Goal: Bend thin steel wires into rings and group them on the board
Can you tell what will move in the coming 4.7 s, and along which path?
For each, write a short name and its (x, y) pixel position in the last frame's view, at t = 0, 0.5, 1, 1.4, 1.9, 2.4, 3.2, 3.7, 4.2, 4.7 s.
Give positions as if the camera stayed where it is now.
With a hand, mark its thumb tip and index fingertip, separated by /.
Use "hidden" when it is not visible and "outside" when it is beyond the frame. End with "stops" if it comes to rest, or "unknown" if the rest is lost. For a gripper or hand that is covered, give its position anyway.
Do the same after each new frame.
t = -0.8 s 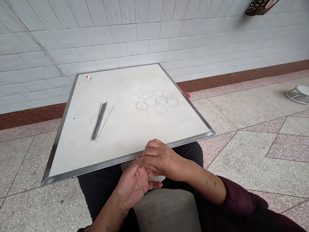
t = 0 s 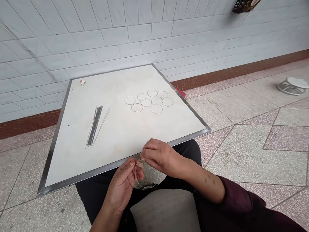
thin curved steel wire: (147, 173) (149, 173) (150, 176) (153, 177) (155, 177) (156, 177) (153, 170) (152, 171) (147, 160) (147, 160)
left hand: (135, 161)/(139, 165) (140, 164)/(140, 169) (139, 164)/(145, 173) (142, 172)/(145, 180) (145, 172)/(149, 175) (147, 173)/(151, 173) (144, 169)/(144, 173) (143, 171)/(140, 179) (136, 164)/(136, 167) (139, 165)/(136, 169)
right hand: (144, 157)/(143, 160) (146, 157)/(142, 159) (145, 161)/(141, 165) (147, 168)/(143, 174) (147, 170)/(144, 171) (148, 168)/(146, 171) (148, 163)/(144, 159) (149, 160)/(142, 162) (151, 145)/(145, 153) (149, 146)/(143, 155)

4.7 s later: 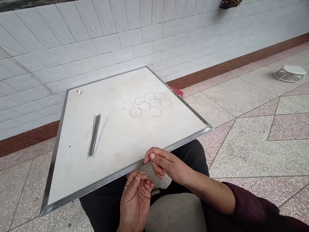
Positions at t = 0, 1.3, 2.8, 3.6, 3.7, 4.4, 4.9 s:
thin curved steel wire: (149, 169) (136, 161) (140, 161) (141, 165) (142, 165) (154, 178) (160, 191)
left hand: (142, 175)/(138, 179) (130, 170)/(126, 172) (134, 174)/(130, 175) (133, 177)/(133, 178) (134, 176)/(134, 177) (142, 180)/(144, 184) (148, 185)/(154, 192)
right hand: (150, 154)/(145, 164) (151, 162)/(145, 160) (153, 164)/(152, 161) (152, 158)/(147, 159) (151, 157)/(148, 159) (150, 169)/(147, 167) (146, 187)/(144, 190)

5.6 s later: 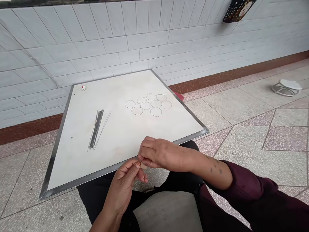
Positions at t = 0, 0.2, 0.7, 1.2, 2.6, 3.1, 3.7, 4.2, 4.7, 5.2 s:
thin curved steel wire: (151, 170) (150, 171) (143, 162) (140, 151) (145, 155) (145, 159) (149, 173) stops
left hand: (139, 162)/(144, 170) (140, 163)/(144, 171) (124, 152)/(137, 158) (133, 158)/(133, 155) (135, 157)/(134, 161) (133, 154)/(140, 160) (142, 160)/(140, 165) (143, 159)/(143, 163) (144, 159)/(145, 164) (144, 162)/(146, 164)
right hand: (142, 164)/(144, 162) (142, 165)/(144, 165) (145, 154)/(144, 155) (147, 143)/(148, 145) (152, 149)/(150, 148) (151, 150)/(149, 151) (148, 156)/(147, 159) (148, 156)/(146, 159) (148, 158)/(148, 160) (149, 159)/(148, 160)

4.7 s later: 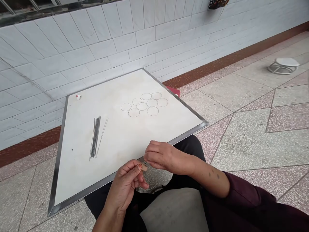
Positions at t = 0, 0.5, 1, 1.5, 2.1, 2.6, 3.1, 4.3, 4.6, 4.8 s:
thin curved steel wire: (152, 176) (152, 176) (153, 176) (157, 177) (147, 164) (151, 169) (156, 180) (158, 174) stops
left hand: (143, 164)/(145, 169) (143, 167)/(146, 168) (145, 166)/(146, 169) (148, 165)/(150, 171) (135, 163)/(137, 163) (141, 168)/(143, 167) (143, 174)/(146, 174) (147, 168)/(150, 171) stops
right hand: (148, 162)/(148, 164) (149, 163)/(148, 164) (150, 162)/(148, 165) (149, 165)/(146, 166) (149, 152)/(148, 151) (146, 159)/(139, 159) (146, 168)/(146, 169) (149, 166)/(148, 168) (149, 166)/(145, 165) (149, 165)/(147, 166)

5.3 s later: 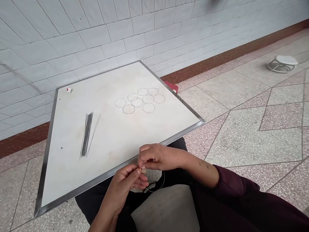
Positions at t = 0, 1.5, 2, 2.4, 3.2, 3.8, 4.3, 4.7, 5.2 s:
thin curved steel wire: (153, 179) (145, 176) (141, 176) (137, 171) (134, 166) (136, 169) (132, 176) (132, 178) (131, 179)
left hand: (141, 167)/(145, 172) (135, 170)/(138, 176) (131, 170)/(134, 174) (126, 167)/(127, 169) (125, 165)/(126, 167) (122, 170)/(128, 169) (116, 162)/(131, 151) (114, 163)/(132, 152) (113, 163)/(132, 152)
right hand: (144, 167)/(142, 171) (143, 162)/(135, 171) (135, 171)/(130, 166) (137, 197)/(125, 149) (133, 182)/(125, 154) (134, 184)/(126, 156) (132, 196)/(123, 160) (132, 198)/(121, 161) (134, 202)/(122, 160)

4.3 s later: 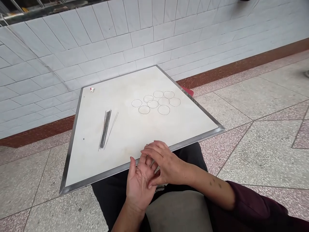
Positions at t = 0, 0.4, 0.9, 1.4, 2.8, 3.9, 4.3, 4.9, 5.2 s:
thin curved steel wire: (149, 169) (149, 171) (148, 171) (151, 175) (154, 173) (155, 174) (154, 173) (155, 171) (156, 172)
left hand: (135, 154)/(149, 146) (134, 154)/(150, 147) (133, 154)/(150, 147) (136, 155)/(160, 158) (141, 158)/(155, 157) (144, 161)/(143, 152) (144, 163)/(143, 153) (145, 164)/(143, 152) (146, 165)/(143, 153)
right hand: (148, 188)/(141, 154) (148, 190)/(140, 154) (150, 194)/(140, 152) (146, 172)/(141, 166) (148, 161)/(150, 162) (150, 162)/(149, 163) (151, 158)/(149, 159) stops

